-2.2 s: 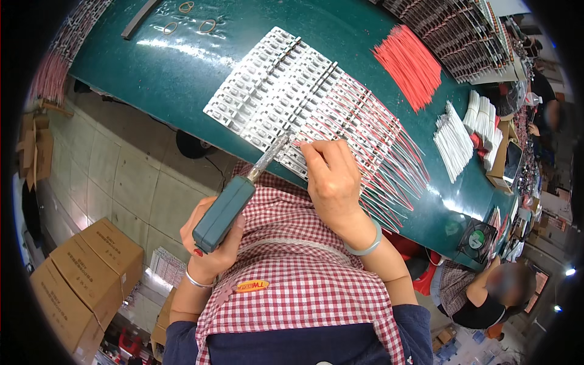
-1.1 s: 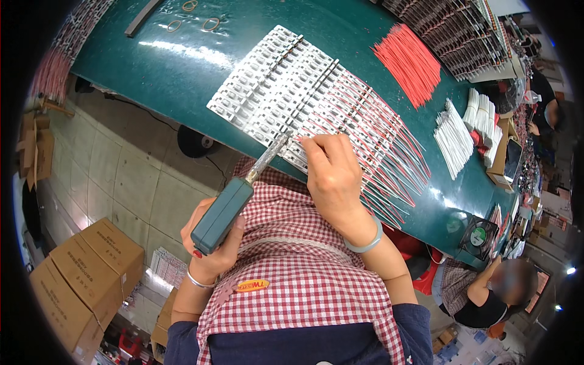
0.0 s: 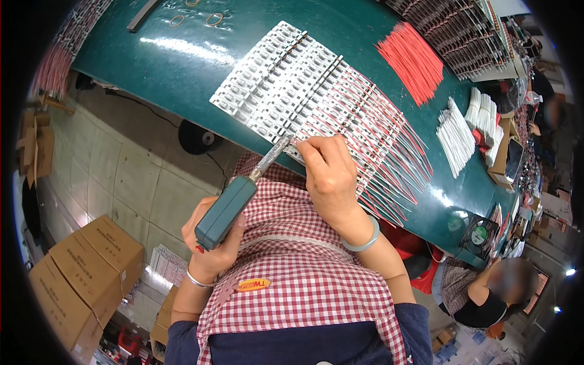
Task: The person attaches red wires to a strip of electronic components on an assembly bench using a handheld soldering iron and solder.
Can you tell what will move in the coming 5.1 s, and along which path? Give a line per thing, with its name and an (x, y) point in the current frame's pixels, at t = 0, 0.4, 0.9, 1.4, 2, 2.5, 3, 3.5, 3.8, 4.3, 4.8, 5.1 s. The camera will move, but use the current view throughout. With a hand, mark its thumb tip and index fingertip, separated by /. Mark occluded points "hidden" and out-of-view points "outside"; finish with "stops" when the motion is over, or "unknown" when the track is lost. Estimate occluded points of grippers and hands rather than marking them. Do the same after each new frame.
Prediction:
dark green soldering gun: (230, 206) (233, 206) (223, 208) (227, 213) (216, 220) (194, 184) (192, 166) (187, 134) (187, 126) (178, 118) (175, 107) (185, 85)
small bunch of red wires: hidden hidden hidden hidden hidden hidden (397, 68) (397, 63) (394, 64) (394, 35) (371, 49) (379, 50)
left hand: (240, 217)/(233, 207) (241, 215)/(234, 206) (237, 221)/(230, 206) (237, 222)/(230, 211) (233, 228)/(227, 219) (218, 206)/(200, 177) (220, 187)/(201, 159) (212, 156)/(195, 128) (210, 147)/(196, 122) (202, 139)/(191, 117) (198, 128)/(186, 103) (207, 109)/(195, 83)
right hand: (307, 154)/(301, 143) (306, 158)/(304, 144) (307, 159)/(303, 144) (307, 159)/(304, 151) (306, 163)/(302, 151) (401, 116)/(404, 108) (392, 68)/(398, 67) (403, 65)/(402, 61) (398, 67)/(396, 65) (380, 53)/(379, 47) (344, 65)/(344, 63) (345, 62)/(343, 55)

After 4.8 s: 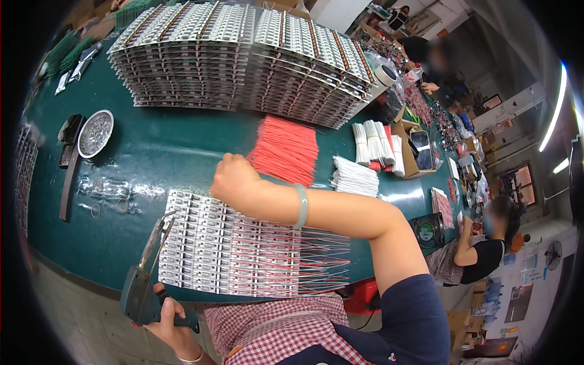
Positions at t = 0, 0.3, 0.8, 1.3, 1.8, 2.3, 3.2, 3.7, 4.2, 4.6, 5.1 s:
dark green soldering gun: (141, 289) (139, 275) (158, 262) (177, 260) (182, 261) (177, 268) (181, 269) (176, 276) (178, 280) (182, 278) (173, 285)
small bunch of red wires: (248, 162) (253, 164) (219, 197) (214, 206) (212, 205) (212, 205) (209, 210) (209, 210) (209, 215) stops
left hand: (165, 299)/(146, 282) (164, 289)/(143, 267) (182, 276)/(163, 261) (191, 269)/(181, 262) (194, 270)/(185, 263) (193, 275)/(181, 267) (194, 278)/(185, 272) (192, 283)/(180, 275) (193, 287)/(181, 279) (194, 285)/(185, 279) (191, 289)/(179, 283)
right hand: (234, 190)/(234, 187) (233, 192)/(228, 187) (231, 199)/(219, 193) (230, 210)/(217, 199) (228, 211)/(216, 198) (228, 211)/(217, 198) (227, 215)/(212, 204) (223, 217)/(214, 204) (225, 223)/(212, 210) stops

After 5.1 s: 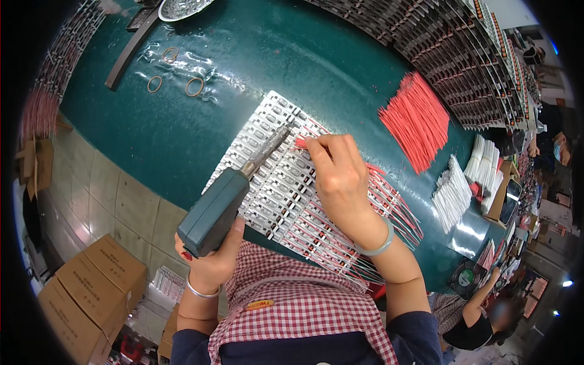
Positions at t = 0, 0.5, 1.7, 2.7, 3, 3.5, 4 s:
dark green soldering gun: (219, 207) (224, 211) (219, 218) (214, 222) (214, 223) (223, 225) (201, 228)
small bunch of red wires: (303, 144) (299, 149) (295, 157) (289, 157) (291, 162) (285, 165) (285, 163)
left hand: (239, 221)/(228, 208) (237, 225)/(229, 211) (234, 231)/(224, 218) (233, 234)/(222, 221) (230, 235)/(219, 221) (232, 238)/(223, 226) (227, 243)/(213, 226)
right hand: (316, 159)/(313, 141) (313, 166)/(309, 146) (310, 172)/(307, 152) (306, 172)/(301, 155) (306, 178)/(301, 158) (304, 179)/(293, 162) (299, 178)/(295, 161)

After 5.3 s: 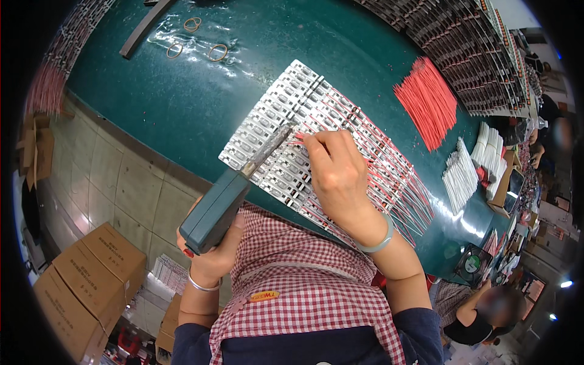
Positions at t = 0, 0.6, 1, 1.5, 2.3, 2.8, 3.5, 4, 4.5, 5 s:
dark green soldering gun: (220, 206) (220, 210) (228, 207) (216, 212) (225, 215) (217, 220) (222, 222) (216, 224) (216, 227) (221, 226)
small bunch of red wires: (301, 138) (298, 145) (295, 145) (295, 146) (291, 152) (289, 151) (286, 159) (285, 159) (284, 166) (281, 166)
left hand: (238, 218)/(228, 204) (235, 221)/(225, 207) (239, 222)/(230, 208) (233, 225)/(222, 209) (236, 229)/(227, 216) (234, 231)/(224, 220) (232, 234)/(223, 222) (231, 236)/(223, 225) (229, 239)/(219, 226) (230, 239)/(221, 229)
right hand: (314, 152)/(311, 137) (311, 161)/(308, 144) (309, 161)/(306, 145) (308, 159)/(305, 144) (304, 162)/(300, 151) (301, 166)/(299, 150) (298, 172)/(295, 157) (298, 171)/(296, 156) (295, 178)/(292, 162) (294, 177)/(291, 164)

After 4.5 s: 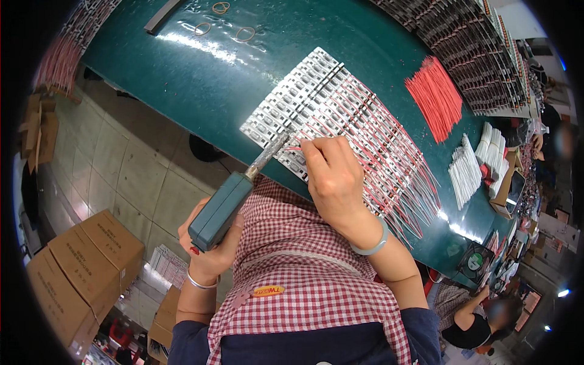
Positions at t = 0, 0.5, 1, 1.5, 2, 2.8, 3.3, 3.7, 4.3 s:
dark green soldering gun: (225, 205) (230, 205) (219, 208) (219, 212) (227, 211) (216, 218) (222, 217) (223, 216) (184, 183)
left hand: (237, 218)/(228, 204) (238, 219)/(230, 208) (235, 221)/(225, 206) (233, 223)/(224, 210) (237, 224)/(228, 212) (231, 228)/(222, 215) (233, 230)/(225, 217) (234, 230)/(226, 219) (210, 212)/(197, 178)
right hand: (309, 158)/(308, 142) (308, 158)/(306, 144) (311, 160)/(307, 142) (309, 162)/(301, 149) (304, 162)/(300, 149) (302, 165)/(299, 153) (300, 165)/(299, 157) (300, 166)/(299, 156) (403, 157)/(405, 147)

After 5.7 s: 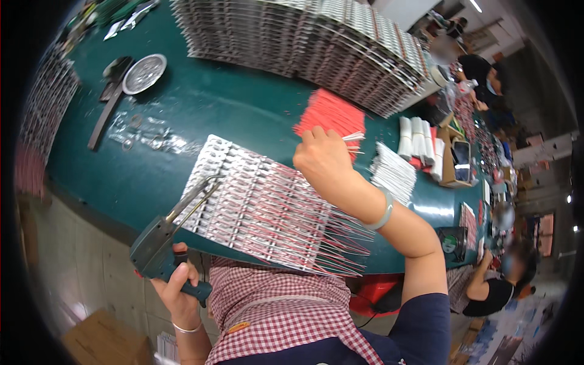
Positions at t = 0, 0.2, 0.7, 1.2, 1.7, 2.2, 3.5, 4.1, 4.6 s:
dark green soldering gun: (159, 244) (150, 245) (167, 226) (197, 216) (202, 214) (195, 223) (195, 232) stops
small bunch of white wires: (350, 140) (322, 140) (249, 160) (244, 162) (245, 162) (244, 161) (240, 167) (238, 174) (239, 174)
left hand: (181, 266)/(161, 238) (175, 265)/(155, 239) (191, 241)/(172, 220) (210, 226)/(202, 217) (213, 224)/(206, 215) (209, 231)/(199, 219) (210, 240)/(201, 229) (208, 247)/(199, 235) (208, 245)/(201, 237)
right hand: (308, 162)/(309, 158) (292, 162)/(292, 160) (261, 166)/(253, 156) (260, 173)/(251, 158) (261, 174)/(251, 159) (261, 174)/(251, 158) (254, 180)/(247, 164) (255, 185)/(244, 170) (255, 184)/(244, 171)

